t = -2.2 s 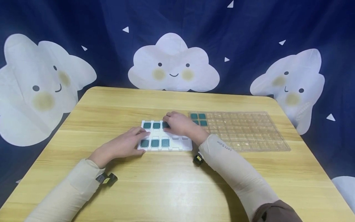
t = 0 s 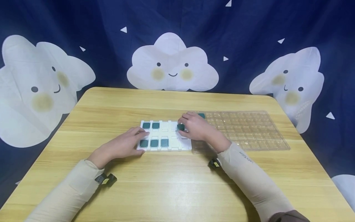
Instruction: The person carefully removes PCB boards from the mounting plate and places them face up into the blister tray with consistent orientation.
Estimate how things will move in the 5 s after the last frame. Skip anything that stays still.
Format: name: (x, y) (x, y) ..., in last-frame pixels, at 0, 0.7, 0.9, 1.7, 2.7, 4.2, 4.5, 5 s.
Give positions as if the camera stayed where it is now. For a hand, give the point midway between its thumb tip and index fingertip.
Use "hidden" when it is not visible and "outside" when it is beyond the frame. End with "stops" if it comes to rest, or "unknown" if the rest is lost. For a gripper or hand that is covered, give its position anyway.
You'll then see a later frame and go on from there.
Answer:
small green square PCB: (181, 127) (190, 125) (194, 123) (198, 125) (197, 126) (195, 129) stops
right hand: (178, 127) (186, 126) (188, 125) (193, 127) (194, 128) (184, 128) (178, 130) (169, 132)

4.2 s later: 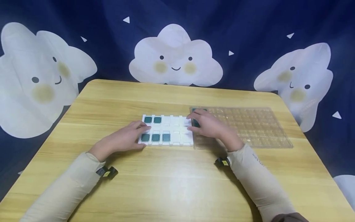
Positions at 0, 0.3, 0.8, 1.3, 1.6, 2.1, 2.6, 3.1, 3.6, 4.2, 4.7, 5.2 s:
right hand: (186, 124) (180, 125) (171, 127) (168, 132) (166, 135) (164, 138) (162, 140) (163, 140) (163, 140) (163, 140) (163, 138) (165, 136)

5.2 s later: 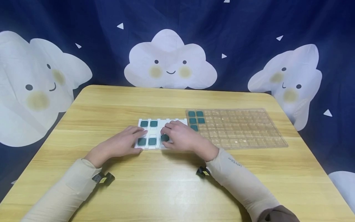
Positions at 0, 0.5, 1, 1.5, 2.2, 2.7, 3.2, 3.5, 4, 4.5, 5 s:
small green square PCB: (165, 138) (167, 136) (174, 134) (181, 134) (194, 129) (201, 126) stops
right hand: (161, 139) (163, 138) (170, 135) (178, 134) (189, 131) (197, 127) (199, 127) stops

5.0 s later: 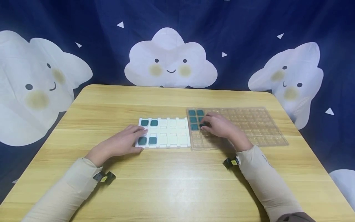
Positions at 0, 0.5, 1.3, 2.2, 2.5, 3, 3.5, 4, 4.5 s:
right hand: (200, 127) (195, 125) (176, 129) (158, 124) (153, 122) (151, 123) stops

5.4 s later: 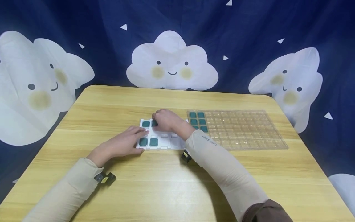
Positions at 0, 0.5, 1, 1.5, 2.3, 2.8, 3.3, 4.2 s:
small green square PCB: (155, 123) (156, 124) (158, 124) (165, 123) (176, 124) (182, 125) (191, 125) (197, 130)
right hand: (152, 124) (152, 124) (155, 124) (161, 123) (173, 124) (179, 125) (186, 125) (194, 131)

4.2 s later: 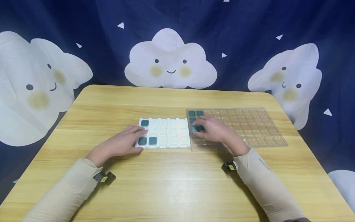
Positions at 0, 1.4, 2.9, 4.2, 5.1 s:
right hand: (193, 130) (193, 136) (192, 133) (165, 136) (148, 141)

